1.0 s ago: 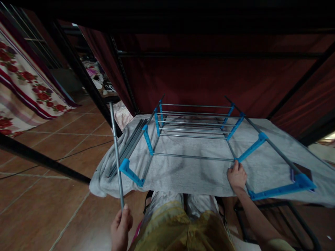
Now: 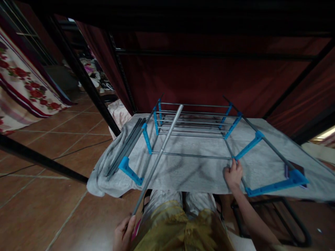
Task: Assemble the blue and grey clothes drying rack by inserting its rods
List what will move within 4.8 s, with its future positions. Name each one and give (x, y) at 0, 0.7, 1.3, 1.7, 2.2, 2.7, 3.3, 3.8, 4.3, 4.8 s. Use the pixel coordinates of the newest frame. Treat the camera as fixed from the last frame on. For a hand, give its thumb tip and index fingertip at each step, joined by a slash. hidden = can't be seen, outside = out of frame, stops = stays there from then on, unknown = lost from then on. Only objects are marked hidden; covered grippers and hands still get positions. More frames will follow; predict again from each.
grey metal rod: (158, 160) (180, 176) (190, 182) (189, 182) (191, 176) (192, 173) (189, 171) (185, 169) (186, 169) (188, 170)
left hand: (136, 216)/(134, 230) (152, 213)/(147, 221) (159, 204)/(158, 205) (165, 192)/(165, 193) (167, 179)/(169, 179) (164, 173)/(167, 170) (165, 172)/(163, 172) (158, 165)/(158, 165) (164, 165)/(163, 169) (173, 168)/(171, 168)
right hand: (228, 168)/(233, 159) (194, 176)/(191, 171) (205, 174)/(203, 171) (216, 173)/(217, 173) (217, 177)/(218, 176) (214, 175)/(216, 175) (213, 175)/(215, 175) (214, 174)/(214, 173) (214, 174)/(214, 175) (219, 173)/(218, 176)

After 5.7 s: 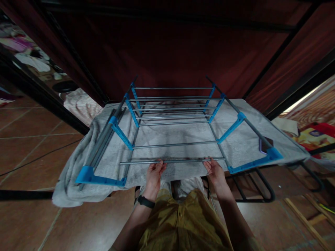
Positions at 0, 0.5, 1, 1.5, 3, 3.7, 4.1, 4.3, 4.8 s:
grey metal rod: (174, 161) (173, 160) (173, 155) (163, 155) (140, 160) (134, 147) (135, 136) (133, 122) (145, 107)
left hand: (163, 162)/(161, 162) (167, 161)/(164, 159) (177, 156)/(173, 154) (180, 157)/(177, 155) (179, 163)/(176, 159) (178, 161)/(175, 157) (179, 162)/(176, 158) (179, 163)/(177, 158) (181, 166)/(180, 161)
right hand: (211, 159)/(211, 159) (211, 161)/(212, 161) (213, 160)/(214, 160) (209, 160)/(210, 159) (202, 165)/(203, 162) (196, 164)/(194, 171) (192, 167)/(190, 177) (188, 169)/(186, 180) (181, 171)/(176, 181)

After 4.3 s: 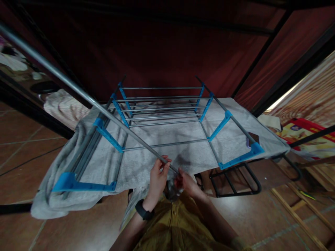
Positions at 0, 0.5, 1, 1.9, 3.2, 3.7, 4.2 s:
grey metal rod: (120, 124) (133, 108) (182, 106) (169, 155) (168, 162) (171, 148) (178, 134)
left hand: (169, 163)/(167, 158) (171, 166)/(171, 161) (160, 164)/(162, 159) (149, 176)/(152, 171) unknown
right hand: (179, 168)/(179, 180) (173, 171)/(168, 181) (179, 167)/(178, 169) (184, 147)/(183, 147) (179, 145)/(179, 146) (164, 157)/(165, 153) (170, 154)/(170, 148)

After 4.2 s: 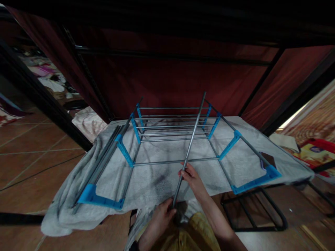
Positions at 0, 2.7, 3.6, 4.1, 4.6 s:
grey metal rod: (188, 151) (175, 189) (186, 179) (186, 144) (169, 132)
right hand: (182, 171)/(181, 164) (215, 157)/(213, 159) (205, 157)/(201, 157) (178, 177)/(176, 170) (187, 175)/(184, 168)

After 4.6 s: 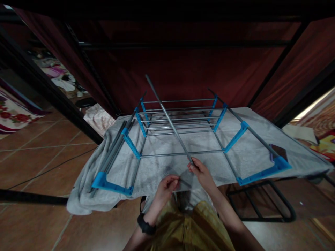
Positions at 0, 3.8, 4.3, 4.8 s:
grey metal rod: (172, 125) (180, 166) (185, 166) (185, 166)
left hand: (179, 181)/(180, 181) (170, 167)/(169, 166) (169, 166)/(166, 170) (166, 166)/(166, 169)

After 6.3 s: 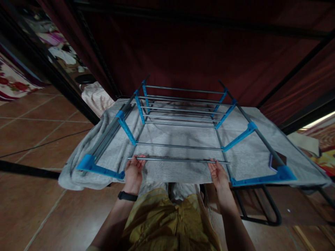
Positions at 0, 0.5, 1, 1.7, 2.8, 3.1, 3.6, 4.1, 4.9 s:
grey metal rod: (178, 160) (179, 161) (182, 160) (183, 160) stops
left hand: (136, 158)/(138, 157) (139, 159)/(136, 158) (141, 157)/(136, 155) (142, 161)/(144, 156) (150, 162)/(155, 157) (151, 163)/(157, 157) (152, 163)/(158, 157) (153, 164)/(159, 154) (154, 164)/(160, 155)
right hand: (216, 162)/(216, 162) (213, 163)/(215, 163) (208, 162)/(211, 161) stops

